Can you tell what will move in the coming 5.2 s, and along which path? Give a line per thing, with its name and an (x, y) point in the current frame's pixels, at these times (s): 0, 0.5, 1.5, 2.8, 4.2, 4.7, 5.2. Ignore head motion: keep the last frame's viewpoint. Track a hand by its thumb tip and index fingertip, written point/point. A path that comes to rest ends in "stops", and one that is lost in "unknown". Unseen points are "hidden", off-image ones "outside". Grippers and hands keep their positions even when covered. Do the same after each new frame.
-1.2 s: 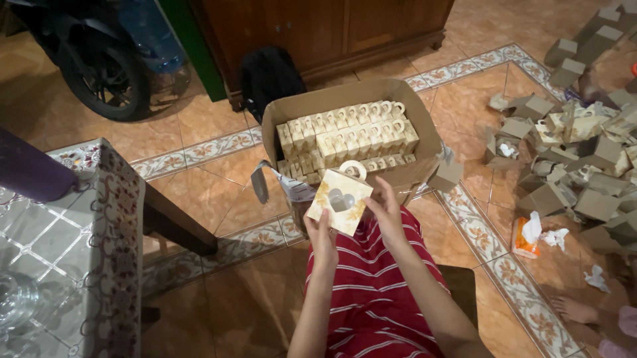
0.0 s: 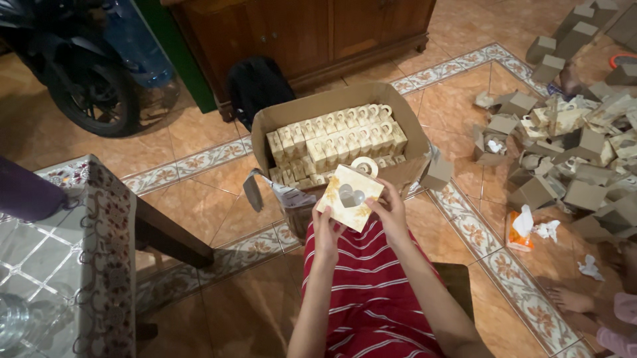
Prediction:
cream gift box with heart-shaped window and ring handle: (350, 197) (349, 200) (352, 196) (352, 196) (328, 165) (306, 177) (303, 180)
left hand: (327, 208)/(326, 199) (326, 211)/(323, 200) (336, 211)/(322, 201) (334, 211)/(321, 201) (329, 166)/(322, 172) (306, 175)/(307, 185) (303, 182)/(298, 179)
right hand: (368, 200)/(375, 180) (366, 202)/(374, 183) (369, 201)/(381, 182) (368, 202)/(379, 182) (331, 185)/(341, 165) (334, 170)/(337, 155) (322, 168)/(321, 157)

